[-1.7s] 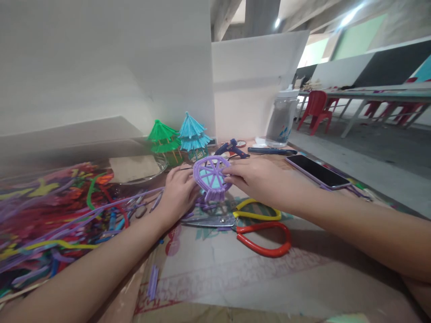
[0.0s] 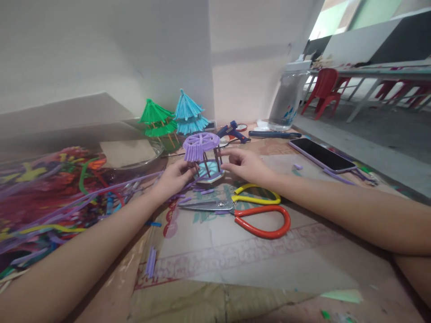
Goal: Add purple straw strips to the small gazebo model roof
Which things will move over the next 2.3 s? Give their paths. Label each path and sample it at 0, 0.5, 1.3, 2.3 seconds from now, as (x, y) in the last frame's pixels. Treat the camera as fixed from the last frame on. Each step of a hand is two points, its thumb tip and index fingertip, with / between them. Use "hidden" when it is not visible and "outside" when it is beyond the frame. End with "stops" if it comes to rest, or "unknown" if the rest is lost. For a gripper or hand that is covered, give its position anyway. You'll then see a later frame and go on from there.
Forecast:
right hand: (220, 165)/(216, 156) (228, 152)/(226, 159) (232, 133)/(236, 145) (247, 134)/(247, 131)

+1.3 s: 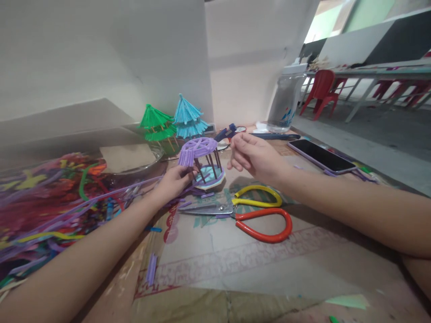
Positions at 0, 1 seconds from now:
right hand: (231, 136)/(235, 149) (246, 137)/(246, 134)

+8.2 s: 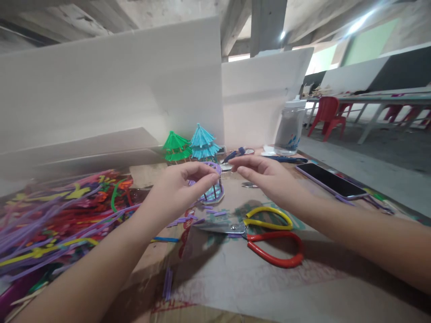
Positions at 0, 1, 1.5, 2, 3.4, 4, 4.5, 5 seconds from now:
left hand: (217, 176)/(217, 181) (227, 189)/(233, 177) (220, 188)/(228, 186) (225, 186)/(225, 186) (237, 199)/(222, 197) (237, 192)/(242, 182) (224, 176)/(222, 180) (234, 191)/(232, 195)
right hand: (236, 169)/(228, 165) (232, 177)/(222, 184) (233, 178)/(222, 180) (233, 175)/(218, 174) (234, 202)/(221, 200) (233, 184)/(231, 187) (234, 177)/(239, 176) (235, 194)/(224, 189)

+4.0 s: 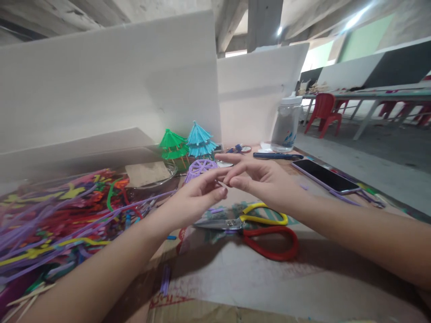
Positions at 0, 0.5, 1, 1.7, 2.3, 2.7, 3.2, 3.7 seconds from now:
purple straw gazebo model: (203, 175) (203, 175) (203, 175) (203, 175) (203, 175) (203, 180) (212, 179) (216, 175)
left hand: (232, 189)/(237, 178) (219, 173)/(217, 177) (229, 188)/(227, 191) (199, 158)/(198, 161) (181, 153)/(179, 161) (187, 188)/(189, 176) (208, 191)/(206, 185) (199, 194)/(201, 191)
right hand: (228, 181)/(226, 184) (229, 174)/(234, 173) (229, 191)/(219, 186) (238, 186)/(240, 189) (318, 91)/(305, 89) (239, 185)/(238, 181) stops

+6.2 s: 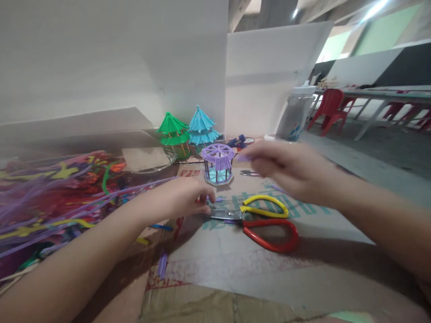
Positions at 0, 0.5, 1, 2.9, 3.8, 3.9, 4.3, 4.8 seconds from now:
long purple straw: (253, 154) (277, 198) (269, 202) (270, 192) stops
bent red straw: hidden (165, 207) (165, 207) (174, 197) (193, 179) stops
scissors with red and yellow handles: (249, 218) (249, 218) (256, 227) (256, 213) stops
left hand: (208, 209)/(213, 206) (194, 200)/(194, 203) (221, 210)/(214, 207) (165, 207)/(160, 206) (184, 186)/(186, 186) (184, 185)/(185, 187) (201, 195)/(202, 198) (156, 273)/(169, 261)
right hand: (252, 167)/(233, 165) (232, 229)/(231, 215) (248, 234)/(239, 226) (249, 216)/(243, 212) (249, 215)/(242, 211) stops

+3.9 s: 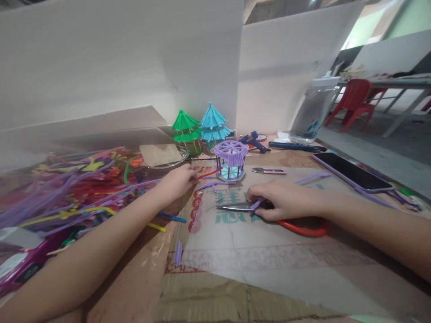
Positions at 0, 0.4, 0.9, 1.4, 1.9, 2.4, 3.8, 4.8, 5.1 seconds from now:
bunch of short purple straw strips: (178, 253) (178, 253) (176, 255) (205, 190) (219, 185) stops
left hand: (196, 181)/(198, 183) (214, 190)/(215, 193) (173, 260)/(185, 250) (203, 195)/(199, 198) (212, 177)/(213, 178) (246, 208)/(244, 205) (223, 207)/(216, 196) (218, 211)/(211, 197) (210, 210)/(205, 200)
right hand: (262, 212)/(255, 208) (261, 212)/(256, 207) (260, 210)/(255, 206) (259, 210)/(253, 205) (259, 210)/(252, 205) (265, 212)/(261, 206) (253, 189)/(248, 190) (248, 196)/(249, 196) (248, 196)/(249, 196)

